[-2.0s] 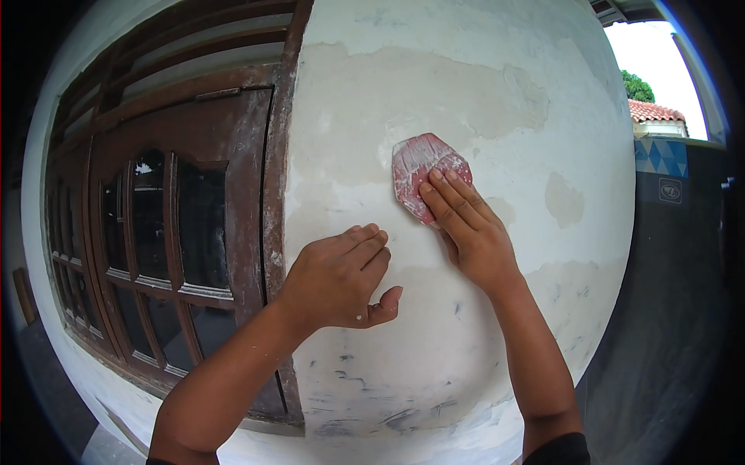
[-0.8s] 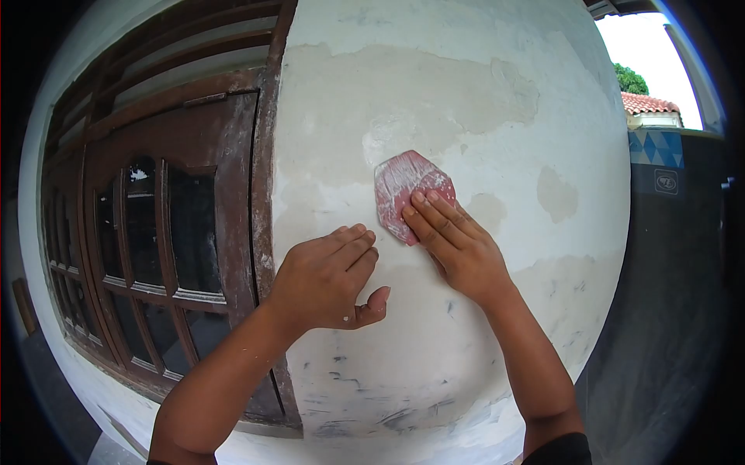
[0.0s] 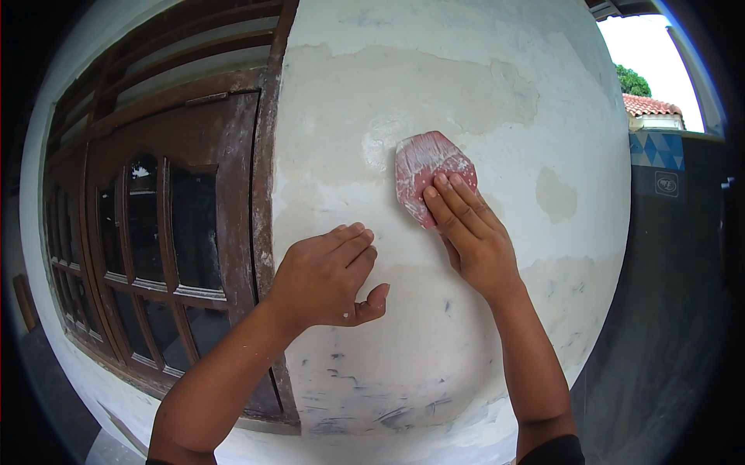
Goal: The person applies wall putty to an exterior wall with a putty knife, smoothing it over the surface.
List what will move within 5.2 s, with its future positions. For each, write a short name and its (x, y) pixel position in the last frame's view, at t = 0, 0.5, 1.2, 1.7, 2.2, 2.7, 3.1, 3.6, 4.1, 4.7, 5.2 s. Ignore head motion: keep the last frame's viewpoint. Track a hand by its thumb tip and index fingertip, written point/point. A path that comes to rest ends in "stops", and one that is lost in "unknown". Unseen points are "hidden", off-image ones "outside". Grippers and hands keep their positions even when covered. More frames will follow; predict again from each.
red plastic putty scraper: (433, 177) (427, 209) (428, 175) (431, 171) (439, 157) (450, 145) (455, 158) (446, 202) (472, 416) outside outside
left hand: (378, 280)/(366, 252) (378, 281)/(366, 252) (377, 281)/(365, 251) (378, 281)/(366, 252) (378, 282)/(366, 253) (378, 281)/(365, 252) (377, 281)/(364, 252) (376, 282)/(364, 252) (395, 452)/(401, 430) outside outside
right hand: (443, 222)/(425, 191) (440, 247)/(419, 220) (438, 221)/(422, 193) (440, 216)/(424, 185) (444, 199)/(432, 167) (449, 181)/(442, 150) (452, 191)/(447, 161) (443, 244)/(437, 214) (487, 435)/(480, 423) outside outside

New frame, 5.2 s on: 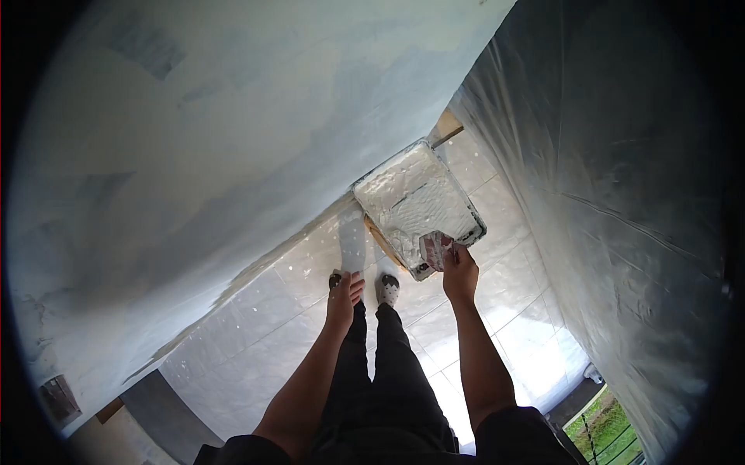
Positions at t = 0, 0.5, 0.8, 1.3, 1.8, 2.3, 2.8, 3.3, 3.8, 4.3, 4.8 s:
red plastic putty scraper: (436, 250) (412, 245) (402, 253) (418, 236) (414, 253) (411, 251) (412, 244) (408, 242) (410, 242) (421, 251) (346, 241)
left hand: (342, 270)/(358, 274) (370, 249)/(386, 257) (362, 250)/(380, 257) (359, 253)/(378, 260) (373, 252)/(391, 261) (374, 252)/(392, 260) (373, 251)/(391, 259) (369, 250)/(389, 257) (367, 252)/(390, 258) (350, 262)/(370, 256) (177, 414)/(178, 321)
right hand: (446, 252)/(449, 247) (422, 243)/(422, 236) (410, 249)/(409, 244) (428, 233)/(428, 227) (424, 250)/(425, 243) (419, 246)/(421, 239) (421, 237)/(420, 234) (418, 237)/(417, 232) (417, 236)/(417, 232) (437, 249)/(430, 241) (378, 279)/(365, 279)

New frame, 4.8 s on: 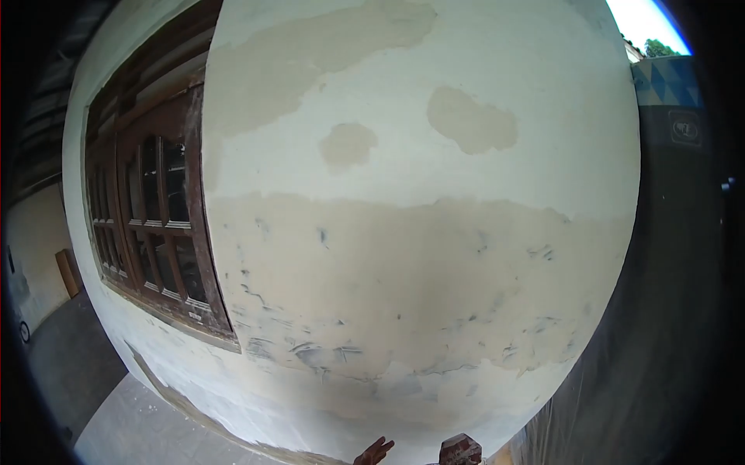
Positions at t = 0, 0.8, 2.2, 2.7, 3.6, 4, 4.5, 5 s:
red plastic putty scraper: (460, 451) (296, 235) (215, 154) (234, 154) (211, 140) (219, 141) (218, 136) (220, 152)
left hand: (366, 453)/(384, 437) (182, 183)/(182, 153) (198, 159)/(199, 134) (197, 167)/(198, 134) stops
right hand: outside/(456, 464) (286, 268)/(305, 246) (221, 182)/(210, 157) (239, 186)/(228, 166) (219, 169)/(205, 150) (228, 175)/(211, 152) (226, 168)/(210, 147) (225, 185)/(214, 164)

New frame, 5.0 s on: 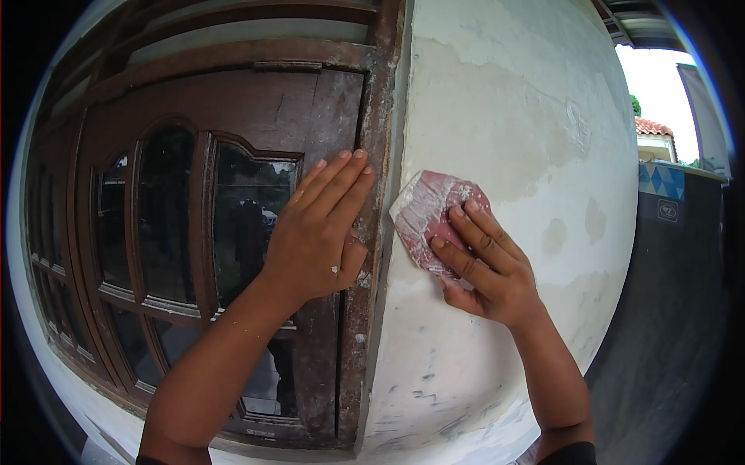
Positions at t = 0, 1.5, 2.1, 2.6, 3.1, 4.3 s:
red plastic putty scraper: (439, 223) (467, 259) (449, 208) (448, 207) (448, 231) (451, 240)
right hand: (446, 277)/(437, 244) (460, 305)/(459, 270) (451, 267)/(447, 226) (450, 263)/(448, 222) (446, 284)/(442, 249) (454, 293)/(453, 253)

